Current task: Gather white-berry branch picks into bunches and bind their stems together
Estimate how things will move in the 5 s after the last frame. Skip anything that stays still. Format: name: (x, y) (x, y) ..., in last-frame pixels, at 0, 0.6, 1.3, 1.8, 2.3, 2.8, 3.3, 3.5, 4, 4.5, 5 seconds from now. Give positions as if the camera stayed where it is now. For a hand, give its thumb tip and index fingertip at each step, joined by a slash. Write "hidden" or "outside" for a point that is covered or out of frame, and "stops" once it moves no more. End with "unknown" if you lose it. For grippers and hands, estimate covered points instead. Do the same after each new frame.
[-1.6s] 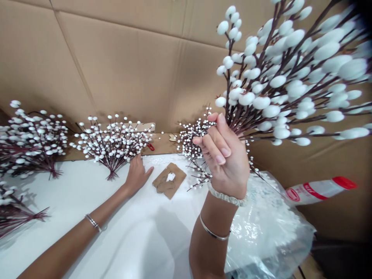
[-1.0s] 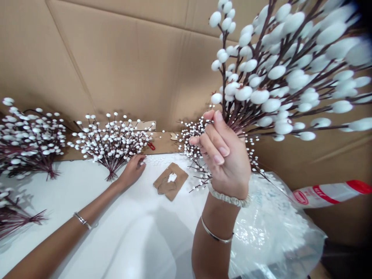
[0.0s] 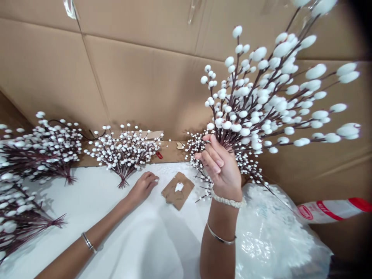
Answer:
white-berry branch bunch: (264, 101) (240, 98) (228, 98) (225, 98) (181, 110) (155, 138) (142, 149) (141, 150) (141, 149) (145, 146) (148, 147)
white-berry branch bunch: (124, 152) (124, 152) (126, 152) (120, 147) (83, 149) (80, 148) (77, 146) (75, 148) (76, 151) stops
left hand: (156, 181)/(159, 181) (152, 185)/(154, 180) (127, 178)/(122, 184) (109, 182)/(105, 183) (83, 187)/(76, 189) (80, 184)/(73, 187) (76, 185)/(70, 188) (75, 187)/(68, 189) (98, 186)/(86, 182) (153, 169)/(132, 154) (153, 167)/(135, 154)
right hand: (209, 135)/(204, 139) (209, 133)/(204, 140) (195, 135)/(190, 142) (187, 139)/(183, 143) (156, 146)/(152, 152) (142, 160)/(141, 169) (133, 169)/(132, 175) (134, 170)/(132, 175) (135, 168)/(133, 172) unknown

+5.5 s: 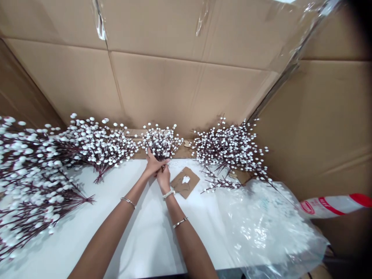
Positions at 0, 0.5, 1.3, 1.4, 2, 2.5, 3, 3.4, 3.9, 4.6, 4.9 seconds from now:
left hand: (168, 159)/(149, 148) (153, 159)/(152, 159) (159, 163)/(158, 165) (159, 163)/(158, 166) (147, 161)/(145, 166) (137, 165)/(132, 174) (139, 167)/(132, 176) (139, 167)/(132, 177) (112, 170)/(107, 168) (105, 170)/(106, 174) (109, 177)/(107, 173)
right hand: (159, 168)/(160, 165) (159, 168)/(161, 163) (162, 167)/(162, 167) (164, 166)/(163, 167) (169, 162)/(168, 167) (167, 166)/(166, 170) (166, 158)/(166, 162) (169, 157)/(169, 164) (162, 152)/(169, 164) (104, 172)/(104, 178) (100, 167)/(104, 175)

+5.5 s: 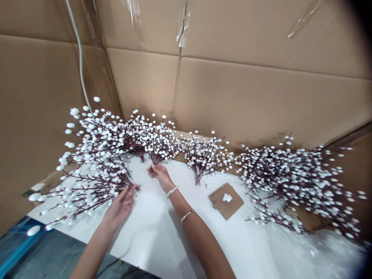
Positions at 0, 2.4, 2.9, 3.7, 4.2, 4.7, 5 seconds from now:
white-berry branch bunch: (87, 194) (87, 194) (87, 194) (81, 189) (81, 181) (77, 170) (91, 159)
white-berry branch bunch: (101, 137) (101, 137) (101, 137) (105, 139) (112, 122) (122, 96) (149, 98)

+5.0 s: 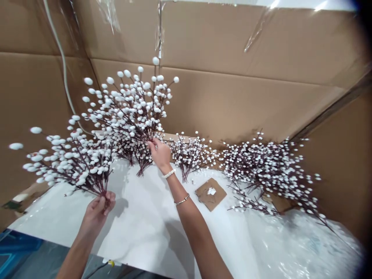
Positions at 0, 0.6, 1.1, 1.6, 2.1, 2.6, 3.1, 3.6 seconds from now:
white-berry branch bunch: (76, 160) (74, 152) (61, 150) (49, 132) (43, 120) (66, 140) (81, 153) (85, 159)
white-berry branch bunch: (133, 105) (162, 109) (175, 107) (180, 99) (192, 89) (205, 93) (182, 125) (163, 143)
left hand: (107, 198)/(108, 199) (71, 208)/(63, 221) (89, 204)/(90, 205) (95, 178)/(93, 182) (93, 174)/(90, 177) unknown
right hand: (149, 142)/(149, 143) (170, 147)/(167, 148) (178, 146)/(175, 146) (185, 145)/(184, 145) (192, 144)/(191, 142) (193, 141)/(187, 145) (161, 153)/(161, 155) (149, 166)/(150, 170)

